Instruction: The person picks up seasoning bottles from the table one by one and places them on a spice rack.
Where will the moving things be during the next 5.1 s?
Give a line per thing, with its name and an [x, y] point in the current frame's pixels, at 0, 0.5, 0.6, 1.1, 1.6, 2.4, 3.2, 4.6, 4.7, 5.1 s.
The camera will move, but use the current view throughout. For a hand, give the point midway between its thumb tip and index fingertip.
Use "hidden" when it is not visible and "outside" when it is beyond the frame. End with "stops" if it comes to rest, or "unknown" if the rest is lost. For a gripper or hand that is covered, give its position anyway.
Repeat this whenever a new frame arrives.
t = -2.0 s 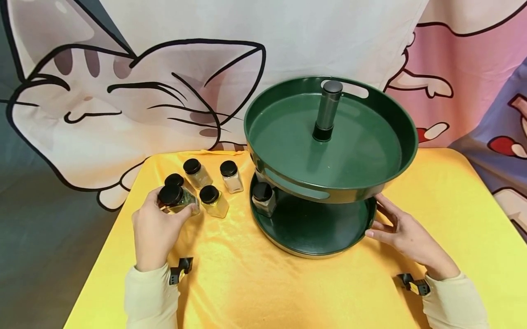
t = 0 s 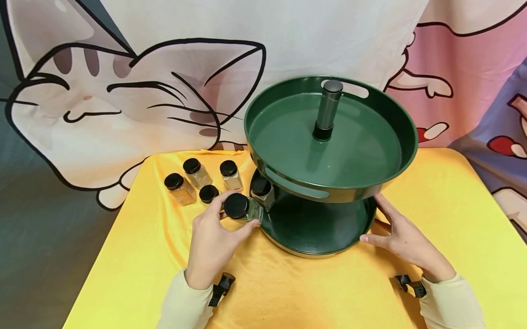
green herb spice jar with black lid: [243, 208] [257, 212] [259, 213] [268, 214] [272, 216] [275, 218] [269, 214] stops
left hand: [248, 208] [262, 212] [264, 211] [272, 214] [275, 217] [278, 219] [269, 217] [210, 195] stops
right hand: [364, 211] [364, 211] [364, 211] [364, 211] [364, 210] [365, 211] [365, 211] [376, 203] stops

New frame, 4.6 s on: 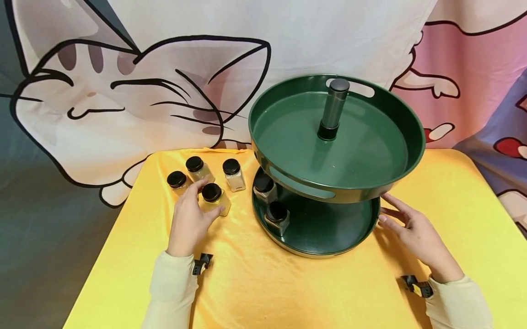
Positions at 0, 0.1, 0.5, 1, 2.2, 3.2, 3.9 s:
yellow spice jar with black lid: [216, 198] [216, 198] [216, 198] [215, 198] [213, 196] [216, 194] [235, 200]
left hand: [213, 194] [213, 194] [213, 195] [214, 195] [213, 195] [216, 194] [237, 202]
right hand: [380, 204] [381, 203] [381, 204] [380, 206] [372, 211] stops

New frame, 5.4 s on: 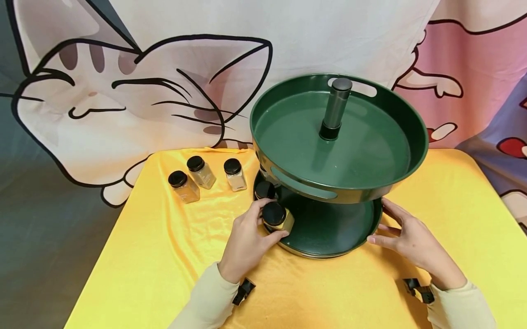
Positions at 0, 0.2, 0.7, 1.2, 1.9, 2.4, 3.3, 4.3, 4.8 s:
left hand: [281, 218] [282, 220] [284, 221] [285, 221] [284, 219] [276, 214] [224, 191] [183, 181] [179, 180]

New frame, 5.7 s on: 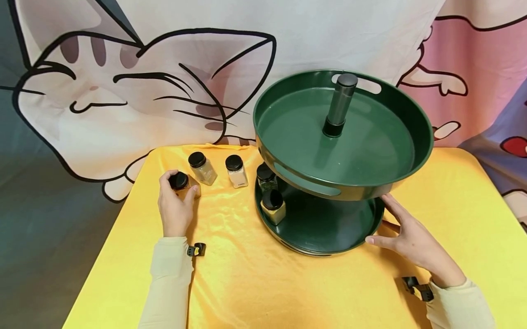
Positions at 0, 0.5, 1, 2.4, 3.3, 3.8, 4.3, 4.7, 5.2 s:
orange-brown spice jar with black lid: [184, 186] [182, 186] [181, 185] [201, 181] [228, 191] [247, 200] [268, 207] [277, 211] [283, 216]
left hand: [183, 179] [179, 180] [177, 179] [196, 179] [226, 190] [247, 198] [270, 206] [281, 211] [289, 216]

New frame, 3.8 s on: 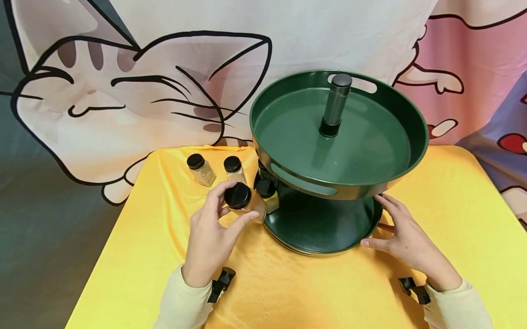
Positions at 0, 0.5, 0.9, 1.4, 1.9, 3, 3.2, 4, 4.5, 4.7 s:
orange-brown spice jar with black lid: [245, 201] [266, 208] [274, 212] [281, 216] [282, 216] [280, 218] [276, 214] stops
left hand: [245, 199] [268, 207] [279, 211] [287, 216] [288, 217] [283, 216] [280, 215] [246, 196] [220, 185] [212, 182]

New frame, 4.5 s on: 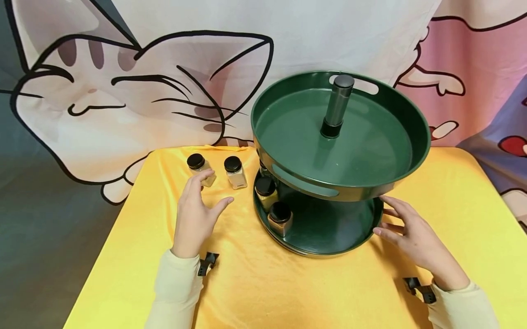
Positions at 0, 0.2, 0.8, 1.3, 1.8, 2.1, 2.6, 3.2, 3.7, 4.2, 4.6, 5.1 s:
beige spice jar with black lid: [201, 167] [201, 167] [201, 167] [201, 167] [201, 169] [201, 169] [198, 172] [188, 172] [194, 178] [215, 186] [235, 192] [262, 197]
left hand: [220, 185] [213, 182] [193, 165] [197, 163] [199, 166] [199, 165] [196, 167] [185, 168] [190, 175] [214, 184] [237, 189] [265, 196]

